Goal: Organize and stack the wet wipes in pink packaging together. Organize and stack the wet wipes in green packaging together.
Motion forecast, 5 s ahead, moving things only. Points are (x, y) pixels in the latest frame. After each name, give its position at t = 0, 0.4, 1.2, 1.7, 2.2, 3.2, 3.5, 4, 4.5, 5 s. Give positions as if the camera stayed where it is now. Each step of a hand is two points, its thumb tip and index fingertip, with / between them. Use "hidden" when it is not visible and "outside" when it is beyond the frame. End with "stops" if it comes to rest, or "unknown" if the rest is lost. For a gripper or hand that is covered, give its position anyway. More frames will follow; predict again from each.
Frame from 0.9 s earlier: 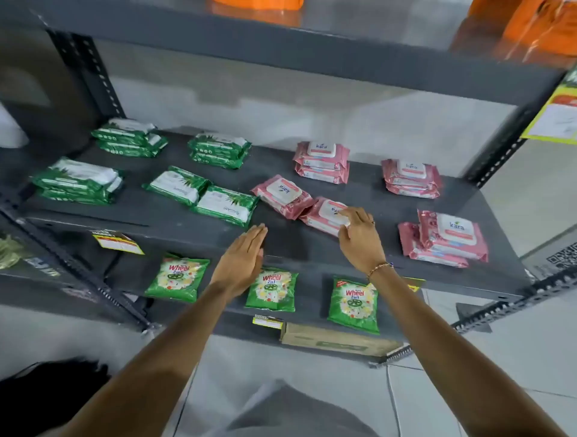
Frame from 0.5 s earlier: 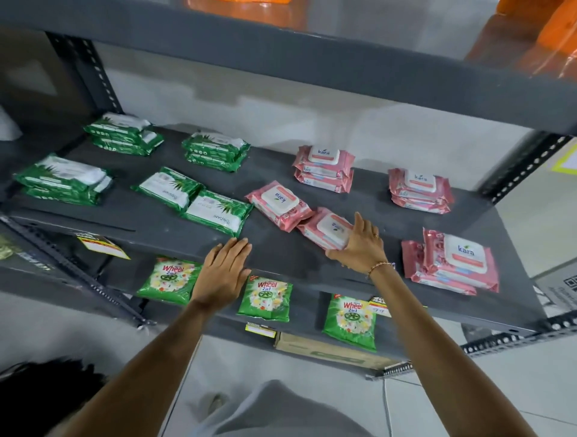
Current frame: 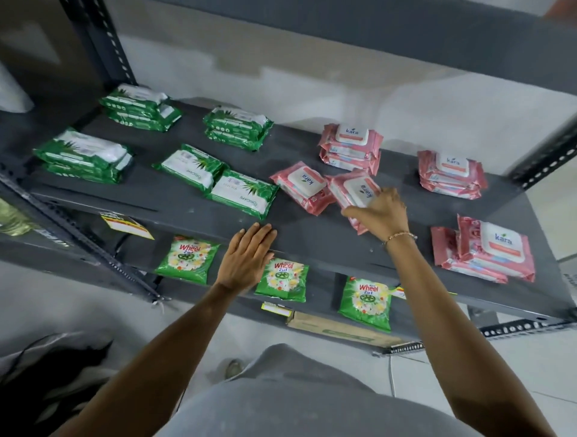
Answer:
pink Kara wet wipes pack: (357, 196) (303, 171) (333, 177) (332, 185) (346, 202) (353, 206) stops
pink Kara wet wipes pack: (304, 187) (304, 187) (321, 207) (337, 210) (340, 227) (349, 233) stops
green wet wipes pack: (243, 193) (243, 193) (243, 193) (243, 193) (243, 193) (243, 193) (243, 193) (234, 190) (194, 171) (182, 156)
left hand: (271, 249)/(267, 233) (271, 248)/(270, 234) (320, 172)/(306, 184) (319, 178)/(309, 199) (330, 186)/(333, 205) (317, 188)/(303, 175) (165, 207)/(165, 201) (152, 219)/(150, 208) (150, 218)/(149, 205) (150, 220)/(150, 202)
right hand: (344, 212)/(374, 198) (296, 189)/(322, 168) (314, 191)/(321, 196) (348, 170)/(345, 192) (363, 203)/(360, 216) (382, 192)/(388, 216) (280, 171)/(280, 173) (228, 209)/(246, 175) (184, 182)/(212, 170) (170, 171)/(193, 149)

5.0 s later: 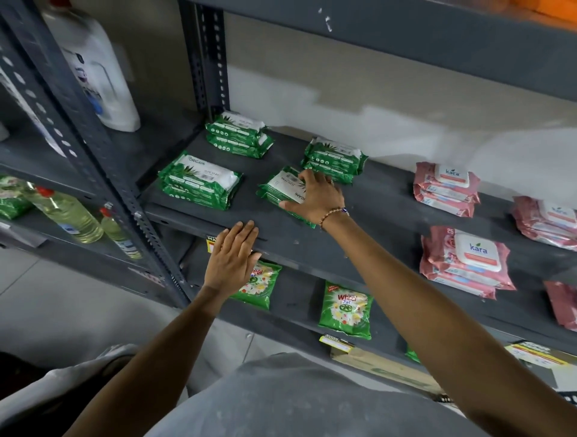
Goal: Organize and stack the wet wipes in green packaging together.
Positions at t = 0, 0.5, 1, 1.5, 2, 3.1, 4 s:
green wet wipes pack: (294, 187) (298, 192) (304, 192) (309, 196) (313, 206) stops
green wet wipes pack: (281, 201) (304, 216) (314, 212) (311, 219) (307, 227) (307, 227) (314, 230)
left hand: (257, 248)/(252, 229) (299, 187)/(281, 218) (283, 199)/(271, 222) (291, 184)/(278, 198) (295, 190)/(285, 197) (297, 187)/(283, 207) (331, 203)/(321, 184)
right hand: (282, 202)/(301, 181) (308, 195)/(329, 185) (323, 168)/(324, 179) (324, 200)/(339, 211) (326, 211)/(331, 225) (338, 204)/(335, 230) (470, 240)/(466, 239)

